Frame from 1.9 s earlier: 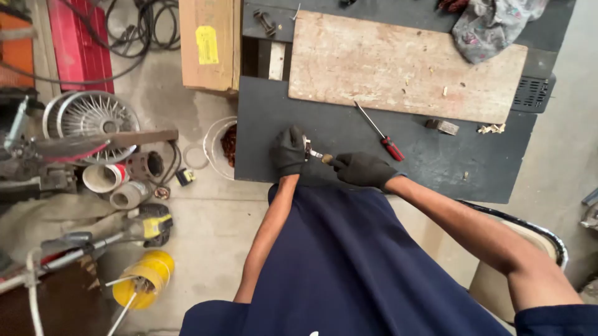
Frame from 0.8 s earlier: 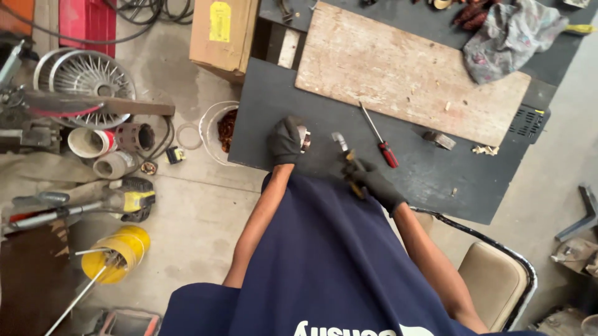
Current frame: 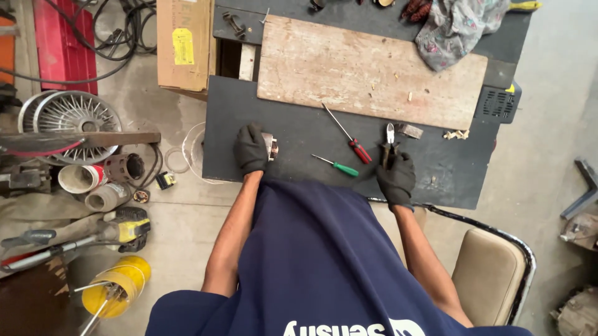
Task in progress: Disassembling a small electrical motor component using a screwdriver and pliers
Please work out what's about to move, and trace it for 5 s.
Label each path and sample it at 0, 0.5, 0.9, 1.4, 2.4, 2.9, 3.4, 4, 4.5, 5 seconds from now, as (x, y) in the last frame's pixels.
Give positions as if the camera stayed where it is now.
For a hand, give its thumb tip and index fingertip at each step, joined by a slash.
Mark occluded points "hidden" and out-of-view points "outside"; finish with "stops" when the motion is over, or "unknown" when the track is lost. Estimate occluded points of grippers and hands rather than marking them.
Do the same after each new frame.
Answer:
long red-handled screwdriver: (349, 135) (344, 135) (310, 169) (311, 164) (298, 169) (299, 177) (303, 170) (292, 185) (313, 153) (313, 155)
right hand: (378, 166)/(393, 161) (349, 155)/(356, 142) (318, 182)/(311, 168) (317, 169)/(315, 159) (304, 181)/(302, 174) (299, 187)/(306, 184) (310, 180)/(310, 180) (296, 194)/(296, 189) (321, 155)/(321, 161) (329, 162)/(320, 155)

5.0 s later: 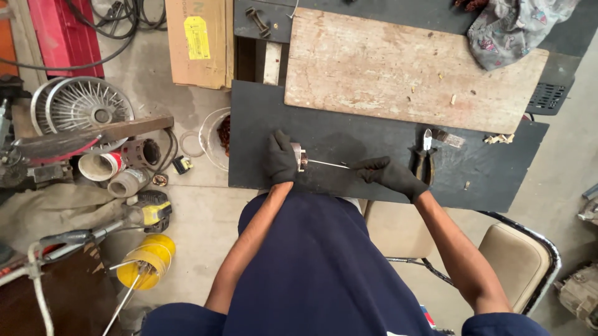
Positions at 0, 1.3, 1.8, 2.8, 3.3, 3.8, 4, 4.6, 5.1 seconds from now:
long red-handled screwdriver: (344, 167) (340, 146) (343, 157) (310, 125) (323, 127) (319, 128) (311, 128) (371, 150) (340, 191)
right hand: (363, 178)/(352, 169) (367, 138)/(348, 141) (367, 166)/(353, 154) (313, 115)/(310, 119) (338, 111)/(327, 116) (323, 121)/(317, 118) (316, 121)/(312, 117) (393, 146)/(379, 144) (342, 199)/(337, 189)

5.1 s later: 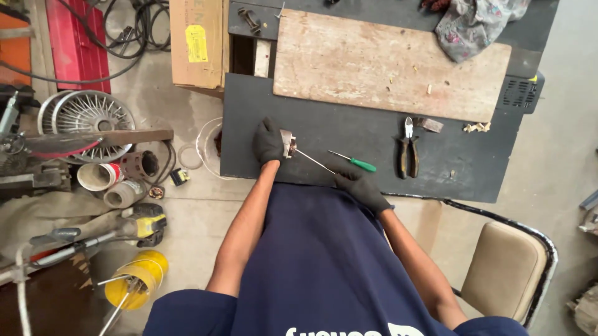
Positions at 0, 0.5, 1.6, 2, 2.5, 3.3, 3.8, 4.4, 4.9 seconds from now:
long red-handled screwdriver: (328, 169) (317, 163) (323, 157) (311, 170) (311, 170) (325, 141) (325, 134) (317, 161) (307, 161)
right hand: (330, 176)/(325, 168) (324, 173)/(319, 169) (328, 168)/(328, 164) (315, 176)/(320, 170) (318, 175)/(315, 163) (330, 138)/(327, 139) (339, 134)/(333, 132) (316, 170)/(321, 167) (309, 189)/(312, 173)

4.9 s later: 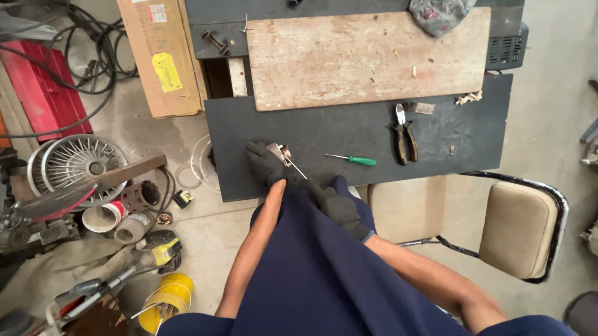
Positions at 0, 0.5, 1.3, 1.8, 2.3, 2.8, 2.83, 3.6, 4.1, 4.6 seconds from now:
small motor stator with copper windings: (278, 154) (279, 152) (282, 153) (281, 153) (279, 157) (276, 153) (277, 152) (401, 247) (406, 240) (422, 268)
long red-handled screwdriver: (306, 177) (302, 177) (305, 181) (281, 175) (351, 166) (381, 157) (384, 155) (453, 140) (482, 137) (478, 129)
left hand: (249, 145)/(262, 147) (251, 143)/(264, 147) (260, 137)/(261, 144) (256, 139)/(267, 142) (269, 144)/(265, 147) (304, 163)/(276, 140) (305, 162)/(276, 139) (432, 255)/(379, 212) (434, 255)/(392, 206) (451, 335)/(412, 203)
right hand: (313, 205)/(313, 188) (314, 195)/(319, 183) (299, 177)/(299, 171) (271, 195)/(270, 185) (352, 173)/(354, 161) (378, 165)/(376, 154) (381, 163)/(379, 152) (458, 172)/(435, 131) (481, 168)/(464, 129) (475, 158)/(462, 121)

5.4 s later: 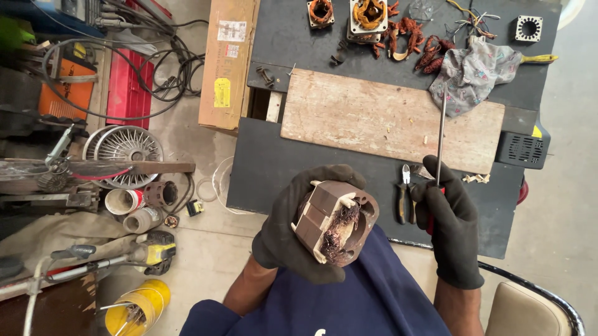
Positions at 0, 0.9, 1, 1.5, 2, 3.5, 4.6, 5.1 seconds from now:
small motor stator with copper windings: (335, 223) (346, 201) (346, 197) (303, 168) (289, 182) (299, 187) (309, 191) (309, 192)
long red-handled screwdriver: (438, 167) (440, 167) (440, 167) (436, 173) (407, 190) (304, 186) (305, 199) (303, 190)
left hand: (338, 284)/(342, 172) (368, 236)/(340, 158) (369, 233)/(337, 156) (320, 184)/(304, 155) (301, 196)/(274, 171) (307, 190)/(284, 178) (315, 194)/(292, 185) (314, 193)/(293, 184)
right hand: (431, 188)/(429, 159) (431, 187)/(430, 159) (432, 186)/(431, 158) (432, 190)/(430, 168) (399, 209)/(400, 190) (300, 189)/(307, 189) (306, 217)/(309, 201) (306, 199)/(310, 195)

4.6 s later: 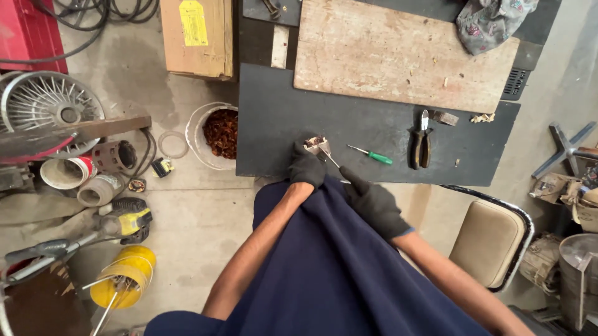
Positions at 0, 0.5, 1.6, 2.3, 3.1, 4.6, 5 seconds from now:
long red-handled screwdriver: (340, 168) (340, 160) (345, 148) (341, 142) (337, 151) (336, 168) (343, 160)
right hand: (346, 187)/(343, 169) (348, 171)/(346, 163) (346, 152)/(350, 152) (342, 142)/(346, 143) (340, 157)/(343, 159) (345, 189)/(336, 171) (349, 169)/(347, 162)

